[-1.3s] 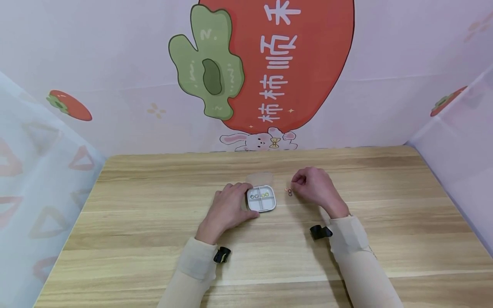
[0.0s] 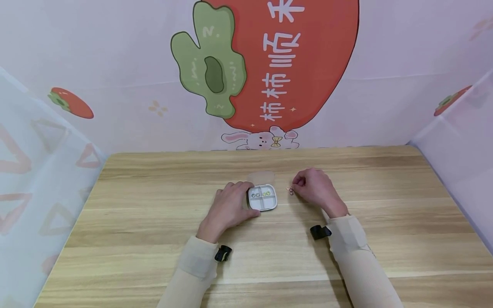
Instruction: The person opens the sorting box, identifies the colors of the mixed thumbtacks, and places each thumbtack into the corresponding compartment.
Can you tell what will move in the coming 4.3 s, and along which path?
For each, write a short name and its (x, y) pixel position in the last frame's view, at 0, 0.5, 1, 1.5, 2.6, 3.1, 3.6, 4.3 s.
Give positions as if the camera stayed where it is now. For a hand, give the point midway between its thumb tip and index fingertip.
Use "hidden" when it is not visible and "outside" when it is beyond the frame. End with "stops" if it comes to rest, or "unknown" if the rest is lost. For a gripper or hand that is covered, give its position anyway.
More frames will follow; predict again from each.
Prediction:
orange thumbtack: (291, 186) (291, 186) (291, 186) (291, 186) (286, 185) (281, 185) stops
right hand: (290, 187) (291, 187) (291, 187) (291, 186) (283, 184) (279, 183) stops

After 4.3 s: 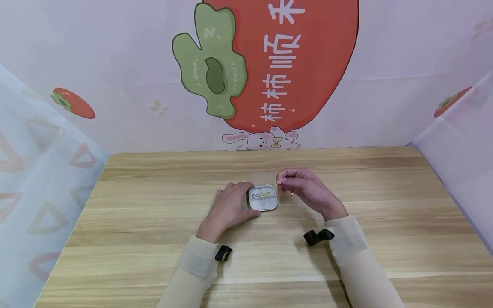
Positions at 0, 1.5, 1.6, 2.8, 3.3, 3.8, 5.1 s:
orange thumbtack: (279, 182) hidden hidden hidden hidden (255, 204) (255, 204)
right hand: (277, 183) (253, 204) (253, 204) (252, 205) (253, 204) (274, 190) (285, 188)

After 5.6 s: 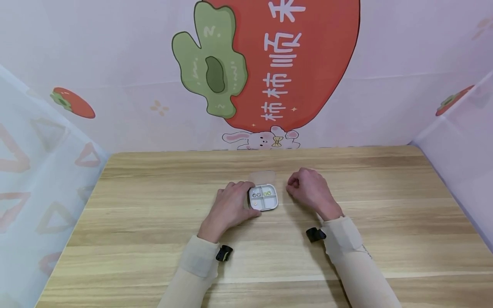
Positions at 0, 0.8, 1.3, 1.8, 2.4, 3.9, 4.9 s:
orange thumbtack: hidden hidden (285, 188) (280, 187) (277, 186) (279, 178) (280, 178)
right hand: (285, 188) (286, 189) (283, 188) (278, 187) (274, 186) (277, 179) (278, 178)

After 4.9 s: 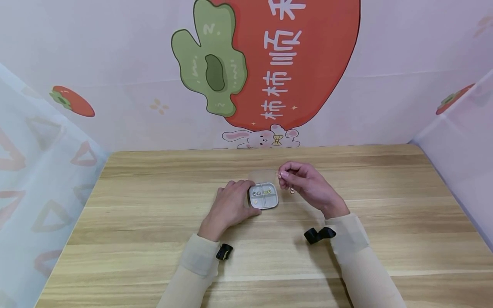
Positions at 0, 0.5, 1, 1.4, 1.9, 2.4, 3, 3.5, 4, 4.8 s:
orange thumbtack: (280, 176) (279, 176) (275, 179) (269, 183) (264, 188) (260, 193) (259, 199) hidden hidden hidden
right hand: (278, 177) (277, 177) (273, 179) (268, 183) (262, 189) (258, 191) (256, 199) stops

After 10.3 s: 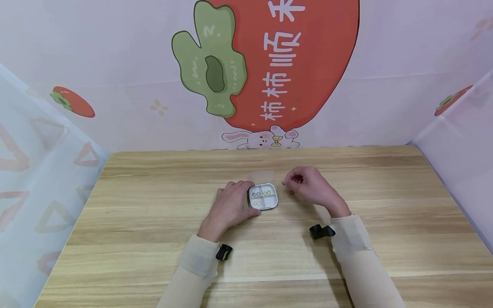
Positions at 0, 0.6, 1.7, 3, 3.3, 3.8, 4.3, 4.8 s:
pinkish metallic thumbtack: (283, 184) (281, 181) (283, 178) (270, 190) (267, 193) (266, 195) stops
right hand: (282, 185) (281, 181) (283, 179) (269, 190) (266, 193) (266, 196) stops

